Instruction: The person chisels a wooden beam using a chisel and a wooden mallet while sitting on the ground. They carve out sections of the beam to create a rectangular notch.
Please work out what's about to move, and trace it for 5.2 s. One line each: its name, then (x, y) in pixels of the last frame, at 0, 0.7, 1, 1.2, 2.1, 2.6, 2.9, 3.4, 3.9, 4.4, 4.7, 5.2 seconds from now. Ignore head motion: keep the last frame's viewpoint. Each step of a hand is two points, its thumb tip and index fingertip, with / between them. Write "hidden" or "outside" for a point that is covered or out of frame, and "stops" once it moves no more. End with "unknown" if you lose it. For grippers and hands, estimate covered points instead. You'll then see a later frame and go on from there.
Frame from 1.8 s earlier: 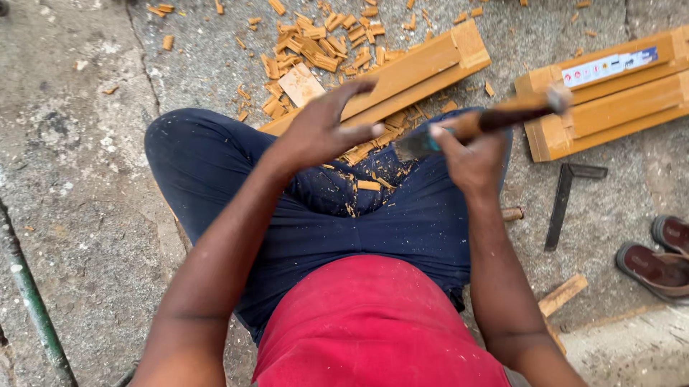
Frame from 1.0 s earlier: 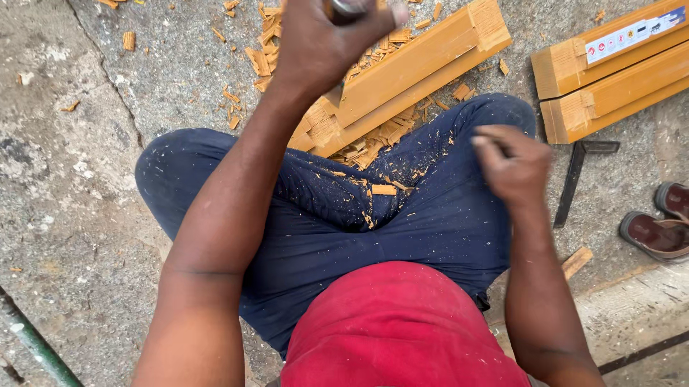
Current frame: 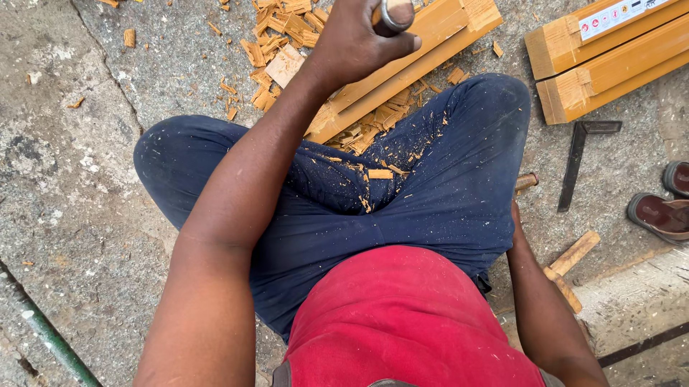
wood-handled chisel: (384, 26) (384, 28) (364, 22) (365, 32) (348, 50) (346, 41) (348, 40) (350, 43) (344, 45) (355, 41) (347, 38) (343, 29)
club-shaped wooden mallet: hidden (672, 212) (431, 57) (479, 84) (619, 93) (458, 82) (620, 93) (587, 80) (537, 84) (571, 81) (400, 62) (415, 64)
left hand: (415, 44)/(403, 5) (415, 47)/(406, 5) (406, 40)/(396, 12) (402, 42)/(382, 28) (391, 46)/(366, 39) (388, 40)/(360, 33) (389, 43)/(361, 40) (389, 44)/(362, 39) (384, 44)/(357, 43) (389, 46)/(366, 42) (384, 41)/(372, 32) (380, 34)/(363, 26)
right hand: (502, 187)/(489, 186) (640, 168)/(670, 131) (460, 154)/(461, 91) (485, 162)/(480, 99) (548, 159)/(570, 95) (466, 176)/(463, 119) (552, 177)/(571, 111) (508, 163)/(538, 81) (500, 169)/(509, 99) (500, 169)/(526, 97) (440, 168)/(450, 114) (439, 171)/(450, 115)

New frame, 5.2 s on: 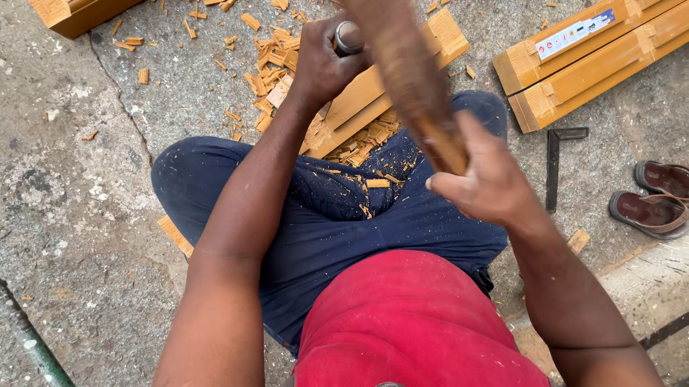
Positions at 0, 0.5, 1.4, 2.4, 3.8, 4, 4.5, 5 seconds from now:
wood-handled chisel: (340, 52) (343, 59) (344, 64) (254, 127) (260, 131) (261, 128) (253, 129) (256, 132)
club-shaped wooden mallet: (409, 81) (536, 88) (441, 91) (452, 130) (397, 67) (335, 68) (243, 85) (150, 94)
left hand: (375, 54)/(359, 48) (380, 57)/(356, 56) (378, 64)/(360, 61) (248, 109)/(244, 114) (251, 110)/(249, 119) (253, 108)/(250, 119) (242, 106)/(244, 114) (237, 110)/(236, 113)
right hand: (436, 179)/(444, 126) (492, 177)/(507, 107) (442, 193)/(447, 156) (458, 180)/(453, 164) (418, 139)/(401, 59) (391, 143)/(367, 67) (348, 109)/(328, 71) (338, 118)/(321, 81)

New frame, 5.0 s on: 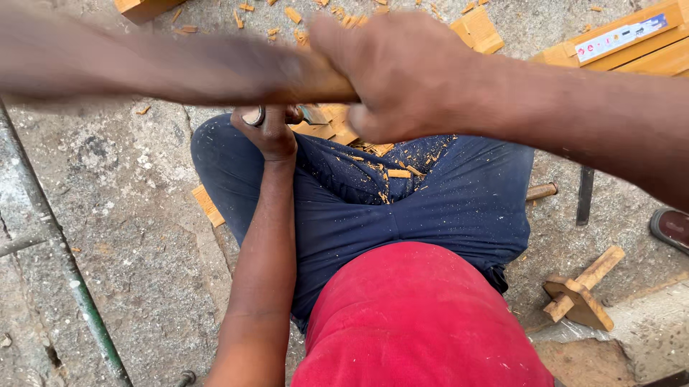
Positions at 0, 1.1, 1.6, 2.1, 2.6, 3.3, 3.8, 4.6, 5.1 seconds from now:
wood-handled chisel: (285, 115) (293, 113) (296, 109) (309, 108) (303, 106) (300, 105) (300, 94) (260, 37) (272, 32)
club-shaped wooden mallet: (183, 67) (283, 34) (293, 69) (347, 38) (276, 41) (288, 61) (445, 82) hidden hidden
left hand: (269, 92)/(267, 95) (288, 90)/(286, 98) (283, 84)/(281, 87) (309, 80)/(306, 93) (298, 82)/(297, 91) (290, 77)/(279, 74) (303, 67)/(300, 80) (283, 10)/(275, 25) unknown
right hand: (364, 105)/(351, 65) (419, 114)/(417, 69) (416, 126)/(409, 92) (439, 117)/(450, 75) (425, 135)/(421, 80) (418, 140)/(416, 91) (484, 176)/(489, 141) (524, 224)/(533, 217) (407, 129)/(413, 105)

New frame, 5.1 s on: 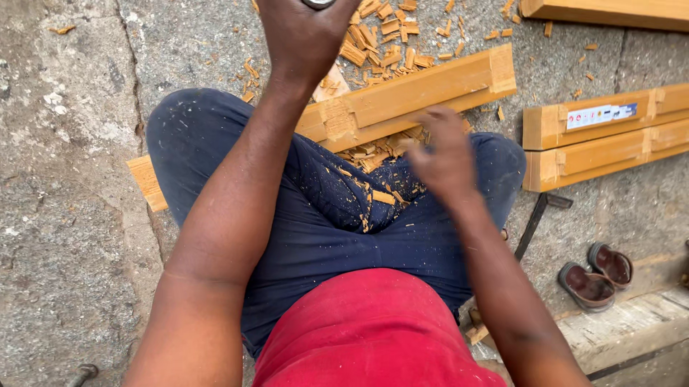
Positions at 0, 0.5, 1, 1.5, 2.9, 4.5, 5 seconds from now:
wood-handled chisel: outside outside (389, 166) (380, 173) (398, 85) hidden hidden
right hand: (412, 145)/(424, 122) (338, 151)/(343, 111) (442, 182)/(450, 161) (456, 230)/(466, 213) (566, 152)/(601, 125) (346, 105)/(383, 48) unknown

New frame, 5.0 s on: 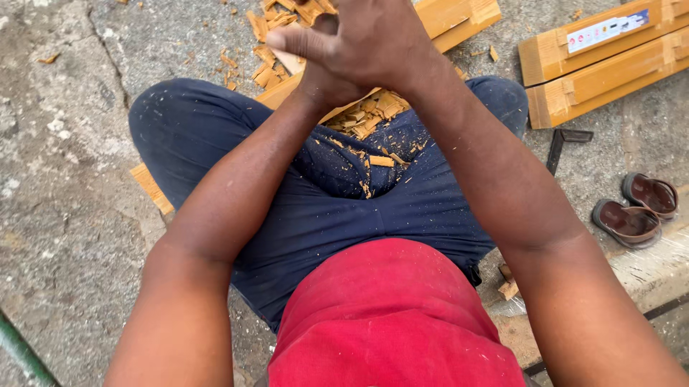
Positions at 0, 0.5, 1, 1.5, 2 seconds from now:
wood-handled chisel: hidden (266, 5) (267, 1) outside outside
left hand: (383, 58)/(374, 40) outside/(284, 20) outside/(269, 1) outside outside

